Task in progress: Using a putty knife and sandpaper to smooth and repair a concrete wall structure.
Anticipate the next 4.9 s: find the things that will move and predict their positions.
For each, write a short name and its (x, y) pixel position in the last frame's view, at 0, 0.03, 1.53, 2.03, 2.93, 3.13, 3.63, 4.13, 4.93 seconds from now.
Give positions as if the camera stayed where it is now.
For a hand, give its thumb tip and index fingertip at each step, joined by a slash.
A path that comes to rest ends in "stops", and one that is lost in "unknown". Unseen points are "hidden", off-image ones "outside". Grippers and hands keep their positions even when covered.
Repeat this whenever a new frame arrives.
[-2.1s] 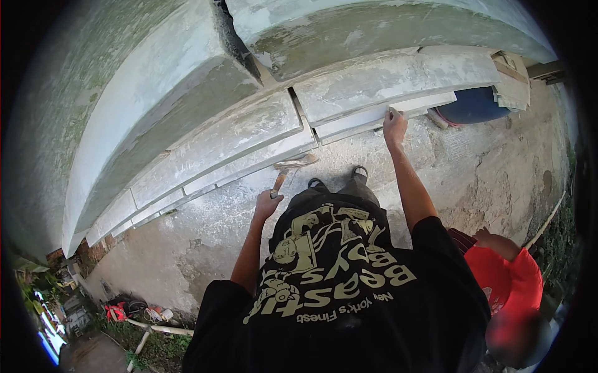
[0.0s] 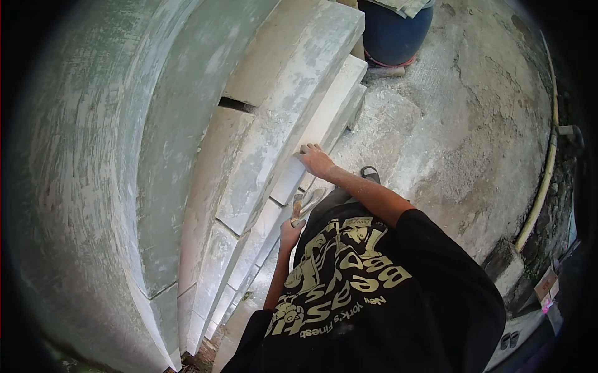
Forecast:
rusty putty knife with black and yellow handle: (296, 212) (296, 211) (306, 202) (306, 203) (325, 216) (324, 223) (326, 219) (333, 226) (334, 229)
folded pale sandpaper: (300, 153) (297, 153) (337, 90) (352, 82) (361, 75) (360, 70) (377, 70) (386, 66) (376, 63)
left hand: (303, 221)/(297, 227) (301, 221)/(296, 225) (315, 211)/(308, 219) (314, 211)/(308, 220) (333, 225)/(328, 234) (334, 229)/(330, 238) (335, 227)/(331, 235) (341, 232)/(338, 240) (345, 234)/(343, 242)
right hand: (304, 162)/(296, 157) (303, 162)/(295, 157) (334, 99)/(326, 92) (355, 92)/(345, 81) (365, 81)/(363, 76) (369, 70)/(370, 67) (377, 72)/(379, 77) (380, 69)/(383, 74) (374, 65)/(377, 70)

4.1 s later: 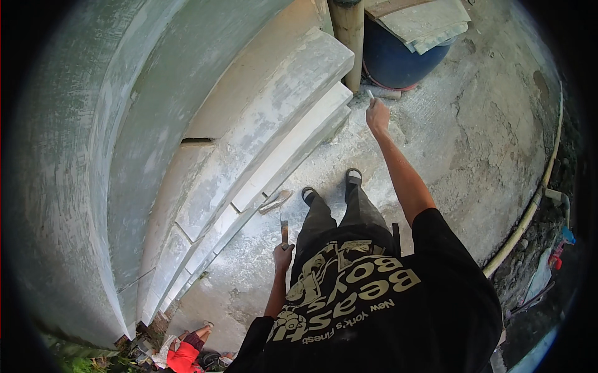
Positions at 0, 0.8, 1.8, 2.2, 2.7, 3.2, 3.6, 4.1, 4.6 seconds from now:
rusty putty knife with black and yellow handle: (285, 238) (285, 241) (285, 254) (296, 269) (325, 289) (283, 278) (264, 241) (260, 203) (279, 193)
folded pale sandpaper: (371, 97) (361, 92) (353, 102) (397, 175) (372, 174) (301, 211) (270, 229) (288, 208) (247, 202)
left hand: (291, 245)/(287, 252) (294, 248)/(291, 255) (294, 260)/(291, 267) (306, 272)/(306, 278) (332, 290)/(333, 295) (294, 277)/(296, 283) (278, 241)/(282, 239) (270, 193)/(283, 182) (268, 211)/(267, 191)
right hand: (364, 99)/(366, 104) (359, 94)/(361, 99) (352, 104)/(356, 111) (395, 176)/(400, 181) (368, 176)/(376, 176) (302, 213)/(304, 211) (278, 233)/(278, 227) (292, 220)/(279, 210) (295, 221)/(297, 200)

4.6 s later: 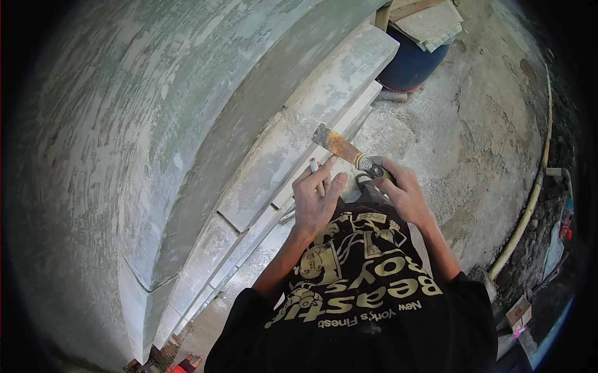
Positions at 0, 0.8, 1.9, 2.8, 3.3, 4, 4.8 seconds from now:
rusty putty knife with black and yellow handle: (355, 157) (358, 169) (434, 124) (450, 113) (454, 116) (453, 130) (449, 134)
folded pale sandpaper: (316, 173) (265, 172) (252, 174) (266, 163) (288, 123) (337, 61) (365, 40)
left hand: (343, 178)/(335, 161) (262, 190)/(269, 163) (263, 186)/(258, 180) (280, 171)/(263, 164) (299, 136)/(289, 129) (348, 69)/(336, 61) (378, 60)/(361, 44)
right hand: (376, 181)/(370, 164) (369, 195)/(371, 179) (441, 131)/(436, 132) (455, 119)/(453, 122) (461, 125)/(457, 127) (457, 136)/(454, 139) (453, 140)/(449, 143)

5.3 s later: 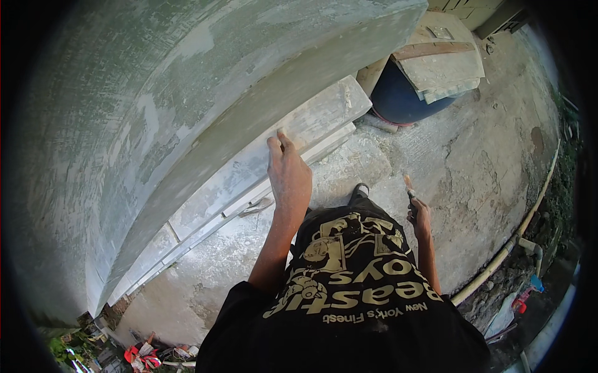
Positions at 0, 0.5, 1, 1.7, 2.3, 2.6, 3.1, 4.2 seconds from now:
rusty putty knife with black and yellow handle: (410, 192) (420, 183) (415, 192) (429, 203) (439, 202) (436, 210) (422, 227) (419, 246)
folded pale sandpaper: (283, 134) (355, 86) (263, 152) (295, 108) (319, 96) (362, 77) (311, 195) (256, 168)
left hand: (290, 159)/(276, 134) (358, 116)/(350, 92) (266, 166)/(259, 155) (307, 122)/(300, 122) (330, 108)/(324, 112) (366, 93)/(360, 90) (309, 192)/(311, 191) (261, 165)/(257, 169)
right hand: (412, 199)/(408, 202) (421, 191)/(418, 194) (417, 199)/(413, 202) (430, 210)/(429, 214) (440, 209)/(438, 214) (436, 218)/(433, 223) (421, 233)/(418, 237) (416, 252)/(412, 254)

